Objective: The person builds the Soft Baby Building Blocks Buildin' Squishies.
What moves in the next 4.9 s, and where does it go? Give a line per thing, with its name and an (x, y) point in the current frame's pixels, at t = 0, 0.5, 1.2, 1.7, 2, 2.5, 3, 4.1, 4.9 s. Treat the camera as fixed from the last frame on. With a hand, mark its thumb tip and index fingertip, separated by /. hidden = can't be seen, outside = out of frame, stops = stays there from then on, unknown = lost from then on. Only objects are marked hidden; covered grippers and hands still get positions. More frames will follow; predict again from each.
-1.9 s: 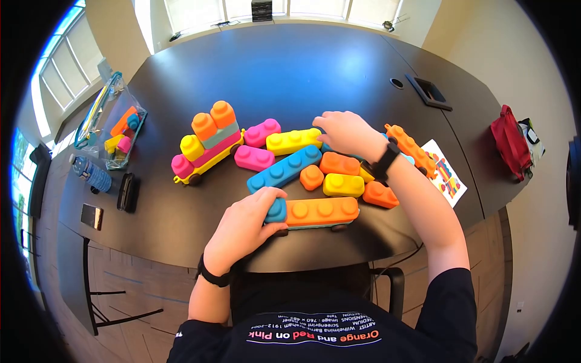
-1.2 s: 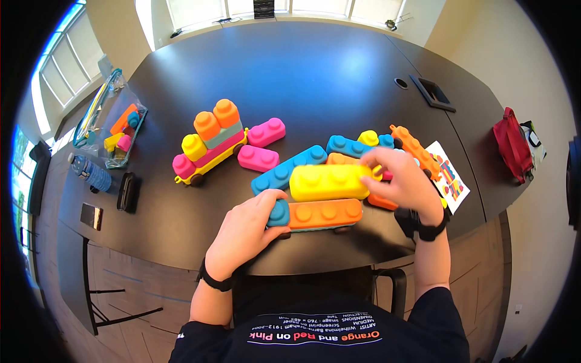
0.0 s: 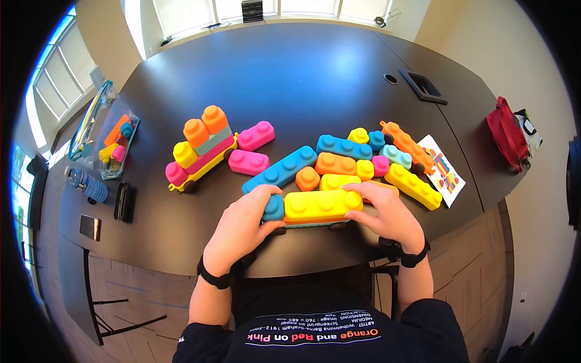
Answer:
yellow three-stud block: (322, 205) (320, 205) (319, 205) (325, 204) (325, 204) (324, 205) (321, 210) (320, 219) (316, 218)
pink two-stud block: (256, 135) (262, 133) (266, 168) (282, 204) stops
pink two-stud block: (249, 162) (249, 162) (249, 162) (249, 162) (249, 162) (254, 162) (320, 181) (341, 198) (341, 199)
left hand: (284, 221)/(278, 192) (260, 145)/(262, 124) (257, 183)/(265, 144) (278, 221)/(284, 188) (261, 201)/(270, 169) (241, 166)/(251, 149) (309, 197)/(317, 156) unknown
right hand: (346, 213)/(346, 186) (343, 213)/(343, 186) (343, 213)/(341, 186) (341, 212)/(340, 185) (343, 211)/(341, 185) (342, 213)/(340, 185) (334, 195)/(336, 150) (337, 207)/(336, 180) (346, 210)/(348, 176)

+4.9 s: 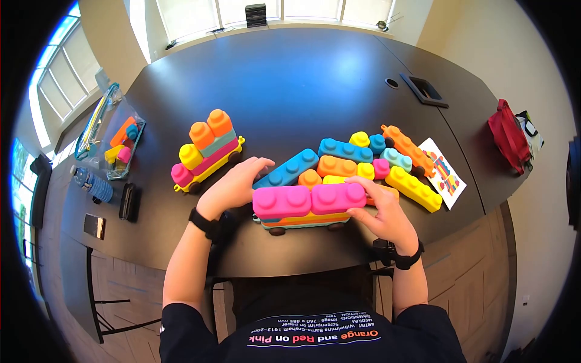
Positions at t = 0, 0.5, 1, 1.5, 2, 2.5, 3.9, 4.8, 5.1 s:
mint wheeled block wagon: (305, 224) (303, 223) (303, 223) (303, 223) (303, 223) (304, 223) (301, 227) (310, 156) (315, 115)
yellow three-stud block: (316, 218) (313, 216) (313, 216) (313, 216) (313, 216) (315, 215) (312, 220) (340, 144) (332, 104)
pink two-stud block: (281, 201) (279, 206) (279, 206) (279, 206) (279, 206) (280, 214) (277, 221) (296, 120) (299, 90)
pink two-stud block: (339, 197) (332, 208) (332, 208) (332, 208) (332, 208) (333, 210) (330, 213) (360, 131) (353, 94)
blue four-stud block: (287, 170) (277, 148) (309, 187) (309, 190) (310, 190) (309, 190) (308, 193) (357, 103) (332, 75)
orange single-stud block: (309, 179) (309, 179) hidden hidden hidden hidden (257, 189) (332, 67) (296, 56)
yellow wagon with stepped blocks: (207, 155) (207, 155) (207, 155) (207, 155) (207, 155) (207, 155) (207, 155) (209, 148) (220, 142)
left hand: (271, 185)/(272, 162) (252, 171)/(253, 143) (270, 201)/(281, 167) (272, 204)/(282, 174) (269, 200)/(277, 172) (299, 187)/(313, 172) (270, 199)/(261, 161) (210, 145)/(201, 116) (218, 135)/(214, 109)
right hand: (346, 210)/(348, 178) (348, 207)/(355, 160) (357, 187)/(358, 164) (353, 191)/(351, 170) (353, 189)/(348, 168) (353, 189)/(347, 166) (353, 188)/(348, 166) (384, 142)/(396, 106) (360, 98)/(364, 71)

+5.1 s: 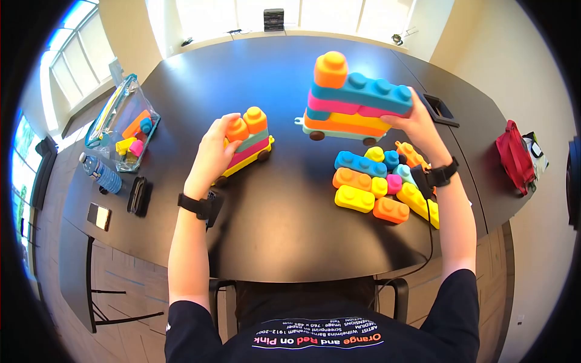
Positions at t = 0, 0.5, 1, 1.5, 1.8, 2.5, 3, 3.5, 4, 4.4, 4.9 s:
mint wheeled block wagon: (343, 130) (321, 132) (322, 138) (323, 142) stops
yellow three-stud block: (360, 121) (332, 121) (333, 127) (334, 131) stops
pink two-stud block: (333, 105) (305, 114) (307, 117) (309, 120) stops
pink two-stud block: (380, 113) (346, 111) (348, 117) (348, 122) stops
blue four-stud block: (361, 93) (326, 96) (329, 102) (330, 106) stops
orange single-stud block: (330, 70) (294, 86) (299, 89) stops
yellow wagon with stepped blocks: (242, 146) (251, 141) (256, 141) (258, 141) (259, 140) (255, 149) stops
orange wheeled wagon base: (411, 157) hidden hidden hidden hidden (415, 160) (379, 173) (328, 226) (332, 226) stops
left hand: (239, 138)/(237, 112) (247, 136)/(247, 110) (252, 136)/(252, 109) (254, 138)/(253, 111) (257, 141)/(251, 110) (277, 188)/(273, 165) (302, 210)/(293, 167) (297, 240)/(304, 211) (300, 240)/(301, 215) (300, 240)/(302, 215) (301, 233)/(301, 203)
right hand: (382, 115)/(387, 89) (347, 112)/(349, 90) (349, 117)/(353, 99) (350, 124)/(354, 103) (352, 127)/(356, 102) (422, 179)/(427, 162) (393, 201)/(394, 166) (345, 237)/(338, 211) (359, 229)/(358, 218) (381, 187)/(380, 172) (387, 164)/(392, 154)

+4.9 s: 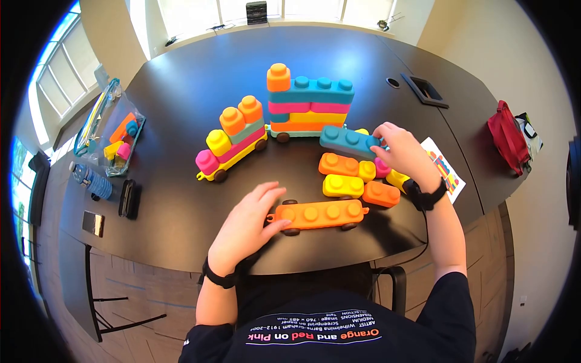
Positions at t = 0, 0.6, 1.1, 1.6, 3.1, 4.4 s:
orange wheeled wagon base: (319, 215) (317, 225) (318, 225) (323, 223) (316, 225) (313, 226)
blue three-stud block: (350, 142) (313, 211) (313, 212) (305, 212) stops
yellow single-stud block: (367, 171) (367, 171) (367, 171) (367, 171) (349, 209) (350, 213)
orange two-stud block: (339, 165) (339, 165) (339, 165) (339, 165) (339, 165) (309, 185)
left hand: (287, 222)/(285, 192) (288, 220)/(288, 197) (292, 222)/(289, 202) (289, 220)/(287, 200) (286, 222)/(284, 201) (283, 216)/(271, 173)
right hand: (373, 147)/(378, 136) (344, 213)/(346, 199) (341, 215)/(343, 201) (356, 190)/(355, 172) (353, 213)/(351, 198) (328, 190)/(333, 172)

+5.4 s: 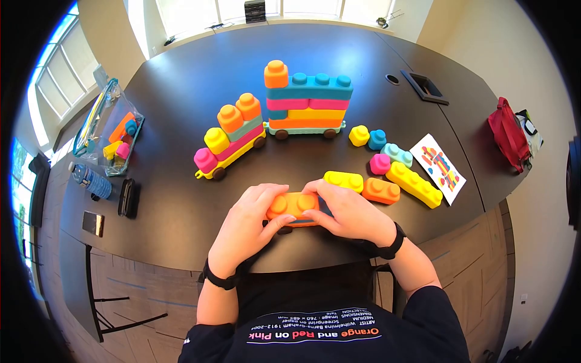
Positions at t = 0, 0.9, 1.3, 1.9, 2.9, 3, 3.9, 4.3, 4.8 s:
orange wheeled wagon base: (301, 225) (316, 223) (317, 222) (317, 223) (314, 224) (314, 224) (315, 223) (313, 223) (307, 225)
blue three-stud block: (309, 219) (326, 209) (327, 210) (316, 219) (311, 220) (310, 220) (308, 220) (306, 219) (302, 221)
orange two-stud block: (292, 205) (295, 205) (296, 205) (296, 205) (295, 205) (294, 205) (296, 205) (297, 210) (298, 216)
orange two-stud block: (381, 191) (381, 190) (378, 177) (347, 201) (344, 202) (344, 202) (347, 201) (339, 207) (334, 200)
yellow two-stud block: (343, 181) (343, 181) (343, 181) (343, 181) (343, 181) (343, 181) (345, 173) (303, 188) (295, 198)
left hand: (289, 214)/(285, 186) (293, 215)/(286, 190) (293, 216)/(287, 190) (296, 215)/(289, 190) (294, 214)/(287, 189) (294, 214)/(287, 190) (292, 215)/(276, 191) (291, 221)/(274, 178) (278, 206)/(280, 176)
right hand: (306, 214)/(305, 190) (394, 193)/(399, 184) (391, 180)/(395, 168) (347, 208)/(345, 185) (342, 206)/(338, 188) (341, 205)/(338, 187) (356, 174)/(361, 164) (323, 192)/(326, 172) (310, 200)/(315, 182)

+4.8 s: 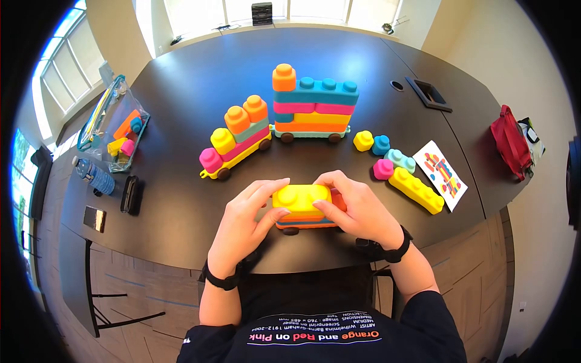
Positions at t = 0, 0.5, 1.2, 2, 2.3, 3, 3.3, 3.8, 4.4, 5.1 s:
orange two-stud block: (339, 201) (339, 201) (339, 201) (352, 205) (351, 205) (360, 205) (360, 205) (357, 208) (355, 207) (347, 216)
yellow single-stud block: (363, 141) (363, 141) (363, 141) (361, 141) (351, 178) (340, 201) stops
blue single-stud block: (381, 145) (381, 145) (381, 145) (381, 145) (381, 145) (381, 145) (381, 145) (379, 145) (368, 158) (364, 198)
right hand: (314, 202)/(320, 185) (314, 207)/(321, 188) (313, 207)/(318, 187) (364, 137)/(370, 130) (359, 177)/(353, 159) (344, 206)/(337, 185) (342, 207)/(336, 184) (376, 134)/(385, 126) (374, 158)/(372, 142) (361, 206)/(353, 183)

